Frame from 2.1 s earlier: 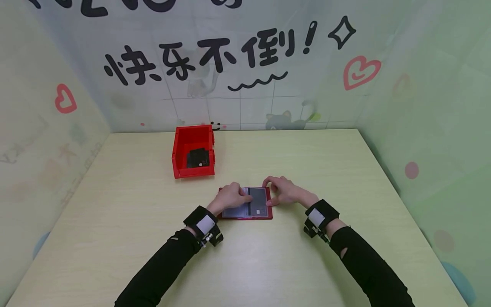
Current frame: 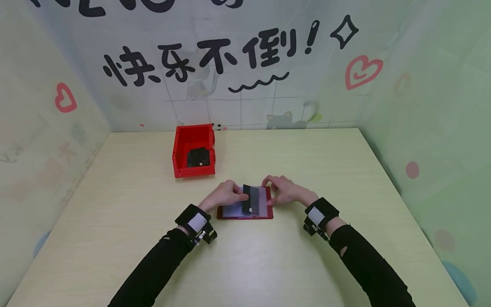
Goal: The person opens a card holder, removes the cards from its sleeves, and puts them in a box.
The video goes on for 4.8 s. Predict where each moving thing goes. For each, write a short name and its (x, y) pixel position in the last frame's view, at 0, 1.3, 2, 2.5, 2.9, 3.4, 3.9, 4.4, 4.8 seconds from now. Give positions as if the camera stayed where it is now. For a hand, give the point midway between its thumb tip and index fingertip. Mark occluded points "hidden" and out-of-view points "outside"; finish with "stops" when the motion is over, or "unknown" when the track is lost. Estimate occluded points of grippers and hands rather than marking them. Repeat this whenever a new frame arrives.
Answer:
black card with chip: (251, 200) (195, 151) (202, 153) stops
left hand: (241, 198) (190, 149) (200, 158) (204, 159) (243, 186) (254, 199) (241, 188) (231, 198) (227, 196)

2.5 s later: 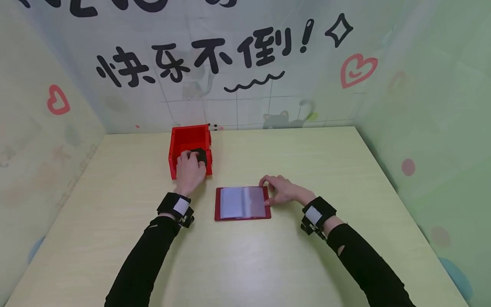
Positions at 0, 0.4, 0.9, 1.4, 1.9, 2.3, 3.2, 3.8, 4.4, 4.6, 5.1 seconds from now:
left hand: (201, 159) (240, 186) (251, 199) (238, 188) (229, 199) (224, 197) (228, 202) (225, 197) (227, 186) (229, 187) (239, 191)

